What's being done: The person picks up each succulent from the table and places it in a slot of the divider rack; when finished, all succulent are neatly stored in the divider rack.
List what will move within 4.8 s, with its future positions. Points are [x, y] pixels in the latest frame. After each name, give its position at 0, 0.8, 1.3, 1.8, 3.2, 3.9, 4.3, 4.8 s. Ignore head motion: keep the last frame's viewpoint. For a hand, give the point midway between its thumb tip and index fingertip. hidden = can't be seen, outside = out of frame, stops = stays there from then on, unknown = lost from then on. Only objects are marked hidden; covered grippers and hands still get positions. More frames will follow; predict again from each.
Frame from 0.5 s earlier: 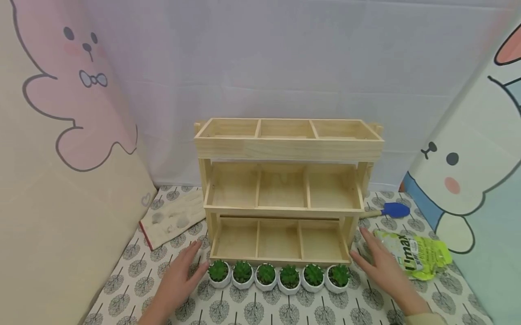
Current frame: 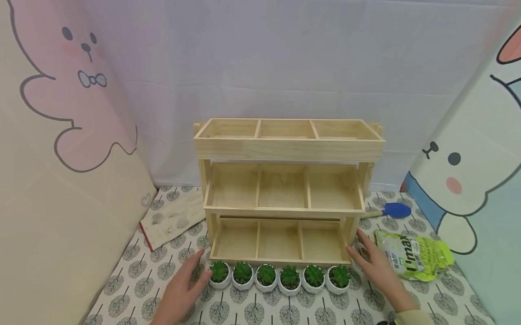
succulent in white pot: [220, 275] [220, 275] [220, 275] [219, 274] [219, 275] [217, 272] [216, 267] [217, 255]
left hand: [206, 259] [215, 265] [217, 269] [220, 272] [220, 273] [218, 270] [217, 266] [217, 254]

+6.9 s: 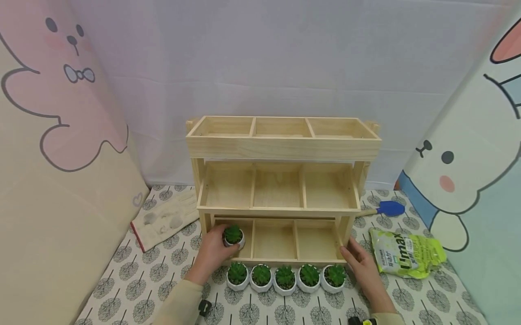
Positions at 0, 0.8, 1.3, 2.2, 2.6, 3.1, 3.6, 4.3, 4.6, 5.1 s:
left hand: [233, 237] [232, 238] [229, 241] [221, 258] [224, 271] [233, 274] [238, 277] stops

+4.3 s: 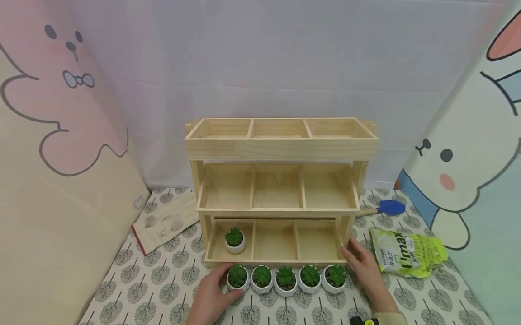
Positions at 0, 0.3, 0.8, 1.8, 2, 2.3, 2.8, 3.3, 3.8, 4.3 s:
succulent in white pot: [238, 279] [237, 279] [236, 279] [236, 261] [241, 256] [249, 250] [264, 245] [273, 242] [276, 240] [278, 239]
left hand: [240, 278] [239, 278] [237, 278] [236, 262] [241, 255] [249, 251] [263, 244] [272, 242] [276, 240] [276, 239]

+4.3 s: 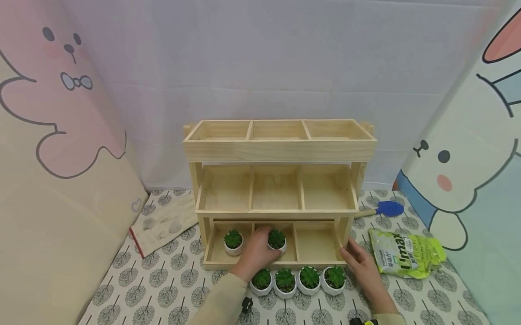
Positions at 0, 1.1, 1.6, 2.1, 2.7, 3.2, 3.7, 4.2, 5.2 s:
left hand: [275, 241] [274, 242] [267, 246] [262, 257] [257, 270] [260, 277] [265, 281] [264, 284] [263, 278]

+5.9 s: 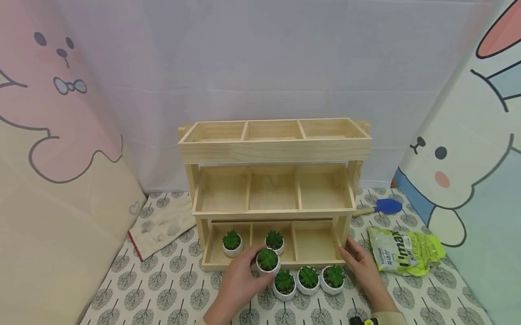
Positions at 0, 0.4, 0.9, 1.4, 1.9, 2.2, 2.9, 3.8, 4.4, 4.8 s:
succulent in white pot: [268, 263] [284, 254] [298, 248] [310, 242] [319, 242] [320, 243] [321, 243] [320, 244] stops
left hand: [271, 260] [286, 254] [301, 247] [311, 241] [317, 238] [319, 240] [320, 241] [318, 241] [305, 242] [297, 251]

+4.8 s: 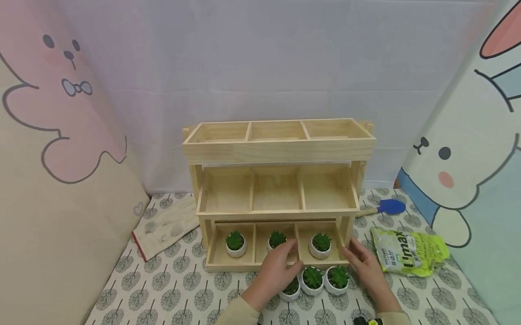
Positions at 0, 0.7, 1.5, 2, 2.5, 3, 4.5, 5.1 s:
succulent in white pot: [290, 288] [290, 288] [289, 285] [289, 285] [291, 288] [288, 285] [319, 234] [327, 206]
left hand: [301, 251] [290, 272] [291, 284] [290, 285] [291, 288] [290, 282] [319, 233] [326, 206]

